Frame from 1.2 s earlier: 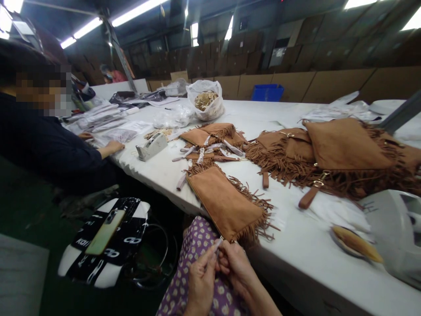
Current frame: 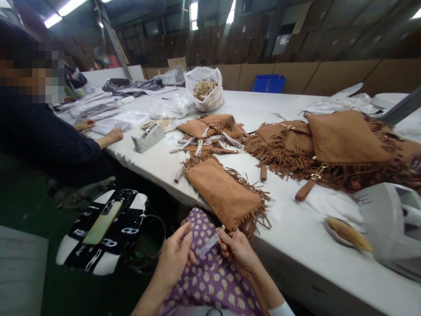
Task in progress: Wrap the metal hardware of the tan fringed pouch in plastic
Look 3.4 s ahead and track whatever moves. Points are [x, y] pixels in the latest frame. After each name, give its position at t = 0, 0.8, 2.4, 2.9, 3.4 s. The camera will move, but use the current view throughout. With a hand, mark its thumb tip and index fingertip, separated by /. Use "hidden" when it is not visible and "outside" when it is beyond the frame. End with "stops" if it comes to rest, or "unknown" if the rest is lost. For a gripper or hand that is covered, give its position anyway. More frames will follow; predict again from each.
small clear plastic wrap: [209, 245] [221, 237] [220, 242] [221, 242] [222, 239]
left hand: [195, 235]/[195, 225] [223, 232]/[221, 246] [220, 247]/[217, 245] [221, 245]/[219, 245] [222, 236]/[218, 247]
right hand: [218, 229]/[221, 240] [223, 229]/[227, 248] outside outside unknown

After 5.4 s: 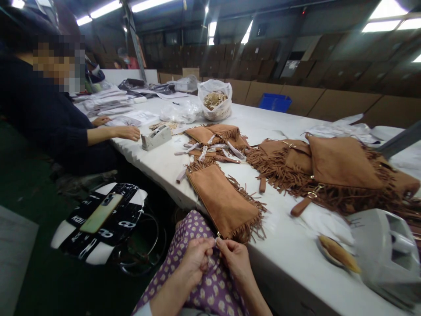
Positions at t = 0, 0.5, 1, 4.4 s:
small clear plastic wrap: [214, 242] [214, 240] [214, 248] [203, 238]
right hand: [216, 237]/[217, 251] [227, 243]/[228, 234] [225, 238]/[226, 222] [216, 242]/[226, 221]

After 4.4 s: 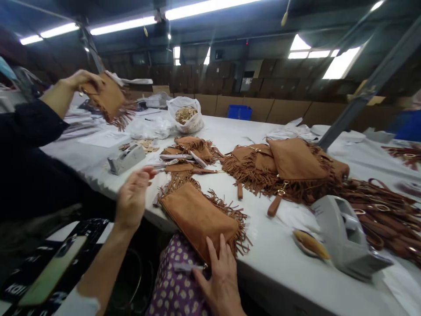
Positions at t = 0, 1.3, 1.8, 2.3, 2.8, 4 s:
tan fringed pouch: [199, 218] [193, 214] [197, 214] [198, 213] [197, 208] [181, 199]
small clear plastic wrap: [186, 267] [217, 274] [216, 258] [209, 256] [202, 254] hidden
right hand: [201, 266]/[209, 239] [218, 202]/[216, 201] [221, 200]/[218, 200] [223, 198]/[219, 197] [225, 196]/[221, 194] [228, 194]/[225, 194]

